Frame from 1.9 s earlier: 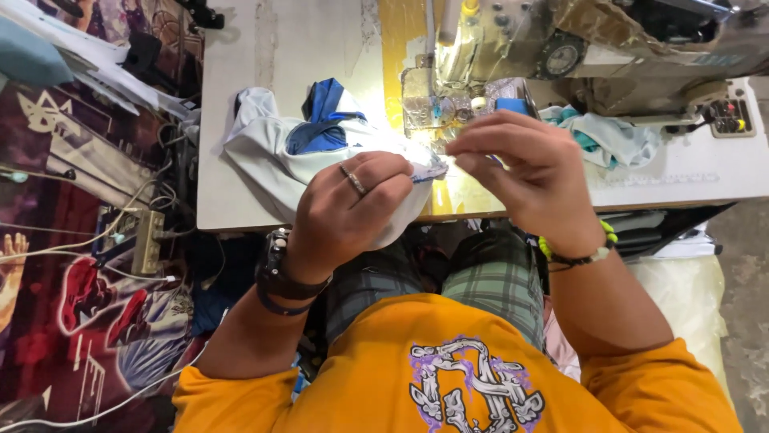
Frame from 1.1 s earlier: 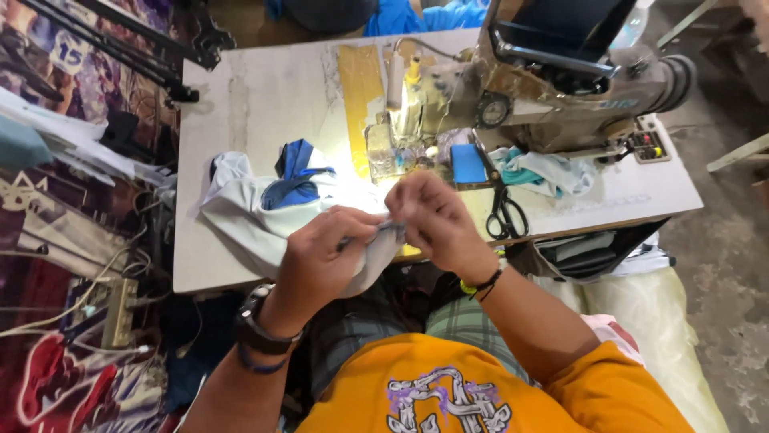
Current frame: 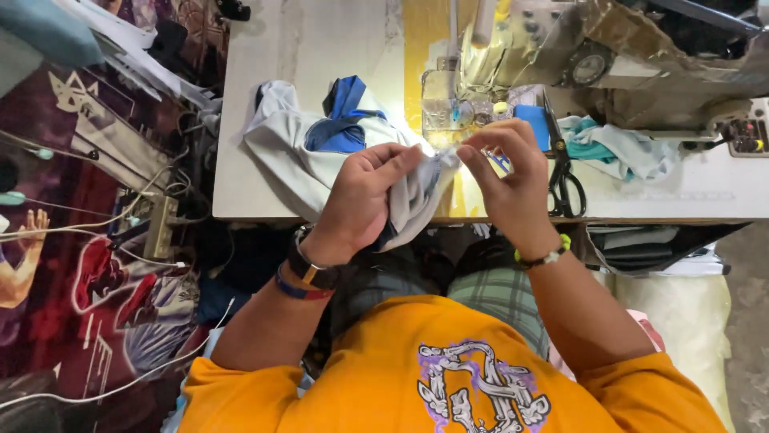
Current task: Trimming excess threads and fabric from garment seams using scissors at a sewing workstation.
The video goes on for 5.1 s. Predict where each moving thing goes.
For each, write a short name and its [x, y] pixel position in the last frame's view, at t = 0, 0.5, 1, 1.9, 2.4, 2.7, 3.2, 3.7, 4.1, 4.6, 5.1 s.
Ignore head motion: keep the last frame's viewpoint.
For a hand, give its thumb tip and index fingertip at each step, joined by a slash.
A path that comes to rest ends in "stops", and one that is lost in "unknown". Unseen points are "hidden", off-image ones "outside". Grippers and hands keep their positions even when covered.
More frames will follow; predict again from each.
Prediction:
white and blue garment: [339, 159] [339, 155] [344, 148] [346, 150] [359, 160] [363, 158] [350, 149] [352, 151] [356, 149] [356, 152] [352, 163]
left hand: [417, 148]/[420, 162] [431, 149]/[439, 162] [398, 141]/[406, 150] [398, 137]/[408, 141] [404, 166]/[391, 147] [403, 154]/[398, 148] [419, 183]/[427, 179] [434, 195]/[431, 192] [438, 195]/[440, 190] [405, 157]/[417, 144] [396, 169]/[404, 167]
right hand: [457, 150]/[463, 146] [448, 163]/[447, 158] [491, 142]/[490, 135] [446, 187]/[433, 182] [424, 176]/[422, 166] [460, 151]/[457, 149] [450, 200]/[450, 193] [448, 169]/[437, 169] [479, 160]/[466, 167] [424, 172]/[426, 127] [440, 175]/[443, 160]

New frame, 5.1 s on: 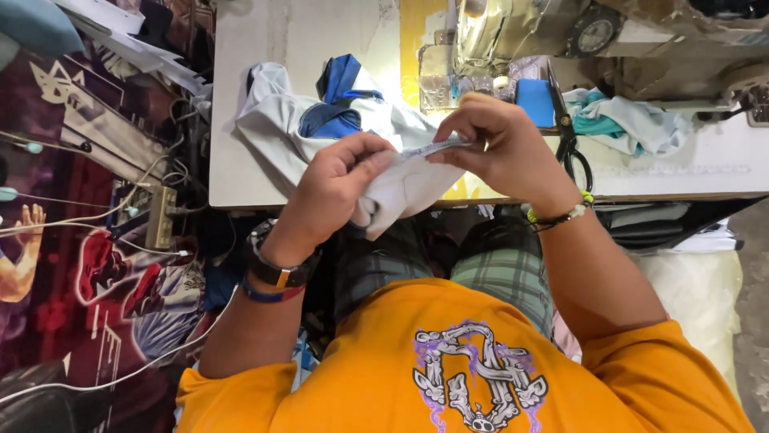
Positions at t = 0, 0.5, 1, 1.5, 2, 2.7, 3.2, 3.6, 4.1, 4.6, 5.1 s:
white and blue garment: [342, 147] [337, 138] [338, 136] [338, 136] [333, 124] [321, 129] [340, 132] [357, 126] [373, 141] [355, 131] [360, 104]
left hand: [388, 152]/[397, 149] [406, 149]/[415, 146] [404, 152]/[414, 142] [399, 151]/[404, 137] [286, 50]/[299, 48] [383, 90]/[374, 91] [423, 147]/[414, 144] [383, 109]/[364, 102] [345, 112]/[371, 90] [393, 145]/[393, 130] [418, 144]/[435, 127]
right hand: [435, 156]/[438, 140] [425, 143]/[422, 147] [429, 150]/[425, 149] [470, 123]/[459, 120] [440, 177]/[445, 190] [428, 129]/[430, 127] [437, 141]/[432, 145] [488, 107]/[484, 115] [461, 133]/[469, 119] [436, 161]/[441, 139] [414, 178]/[413, 174]

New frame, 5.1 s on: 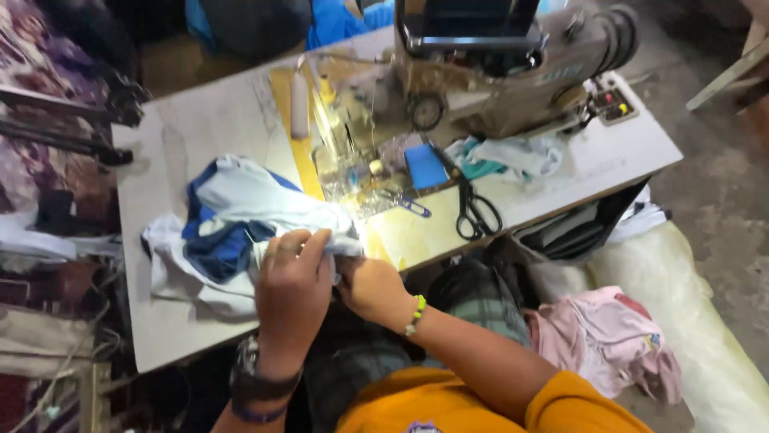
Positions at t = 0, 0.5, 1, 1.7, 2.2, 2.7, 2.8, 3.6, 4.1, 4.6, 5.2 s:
white and blue garment: [252, 235] [253, 256] [255, 258] [252, 266] [255, 275] [266, 266] [263, 269] [253, 272] [223, 270] [168, 290] [260, 290]
left hand: [316, 254]/[324, 236] [337, 300]/[344, 282] [252, 296]/[266, 274] [237, 309]/[230, 300] [160, 230]/[184, 217] [219, 203]/[227, 198] [217, 199]/[221, 185] [195, 262]/[179, 210] [187, 158]/[185, 149] [102, 163]/[101, 145] [265, 247]/[269, 229]
right hand: [334, 279]/[334, 274] [286, 306]/[289, 301] [276, 336]/[294, 337] [324, 236]/[303, 210] [330, 263]/[323, 267] [339, 246]/[335, 244] [335, 251]/[328, 251] [324, 245]/[307, 235] [309, 246]/[307, 239] [140, 225]/[142, 188] [280, 251]/[297, 237]

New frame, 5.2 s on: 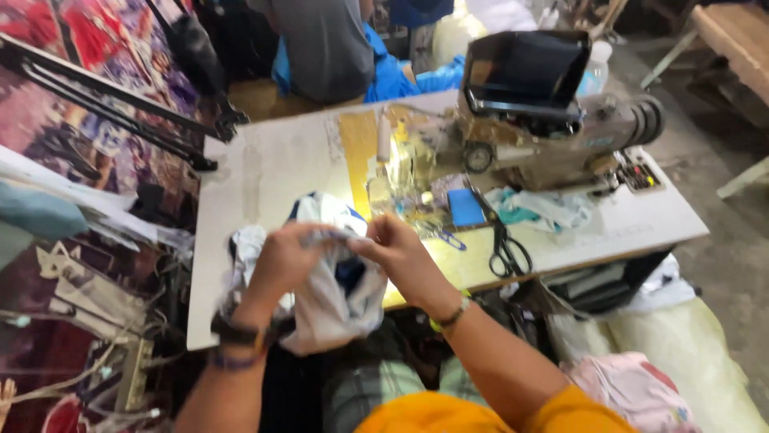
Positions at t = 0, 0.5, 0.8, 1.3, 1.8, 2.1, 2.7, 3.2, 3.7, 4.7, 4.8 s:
white and blue garment: [324, 277] [304, 267] [326, 259] [339, 251] [340, 238] [321, 248] [318, 247] [315, 247] [322, 251] [303, 224] [319, 233]
left hand: [334, 242]/[339, 228] [262, 241]/[281, 216] [365, 272]/[366, 264] [372, 264]/[378, 250] [385, 240]/[383, 247] [370, 235]/[382, 244] [375, 248]/[379, 243] [370, 243]/[379, 243] [368, 245]/[368, 241] [317, 225]/[313, 228] [344, 241]/[343, 226]
right hand: [348, 245]/[362, 237] [340, 256]/[359, 248] [381, 272]/[388, 270] [386, 262]/[389, 262] [408, 237]/[404, 240] [402, 239]/[402, 245] [402, 232]/[403, 242] [392, 245]/[390, 242] [383, 260]/[381, 253] [401, 260]/[399, 264] [410, 278]/[413, 276]

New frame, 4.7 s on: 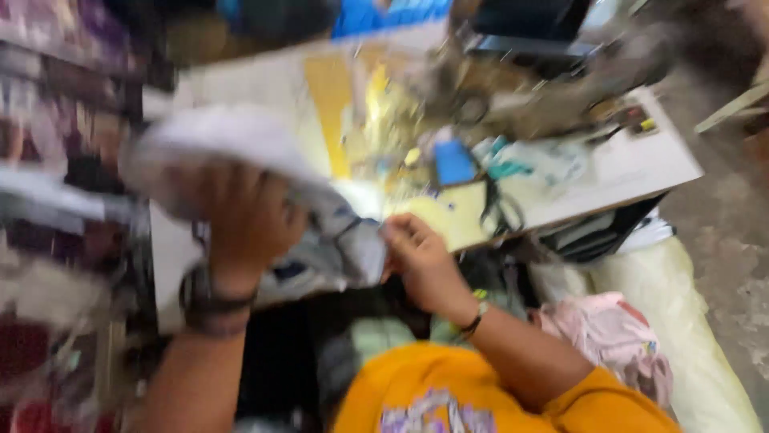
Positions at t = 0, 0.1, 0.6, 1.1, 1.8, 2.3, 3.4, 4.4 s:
white and blue garment: [270, 198] [291, 204] [294, 233] [285, 236] [273, 235] [246, 234] [263, 257] [249, 270]
left hand: [288, 199]/[283, 203] [322, 213]/[318, 195] [311, 257]/[297, 247] [259, 204]/[267, 202] [304, 209]/[313, 208] [277, 215]/[286, 196] [238, 270]/[216, 250] [351, 257]/[353, 247]
right hand: [388, 232]/[386, 234] [398, 246]/[400, 243] [376, 225]/[376, 220] [338, 259]/[338, 256] [361, 250]/[369, 252] [399, 310]/[411, 308] [328, 232]/[330, 229] [346, 268]/[346, 247]

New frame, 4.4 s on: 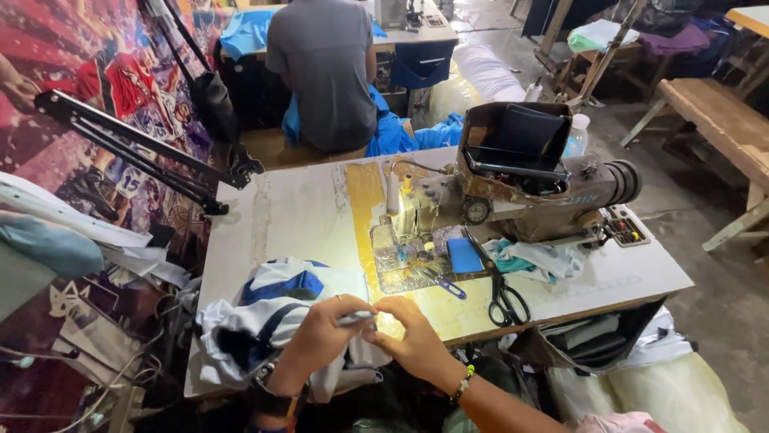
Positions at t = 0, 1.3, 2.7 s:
right hand: [369, 333]/[369, 316] [359, 327]/[362, 302] [393, 329]/[396, 335]

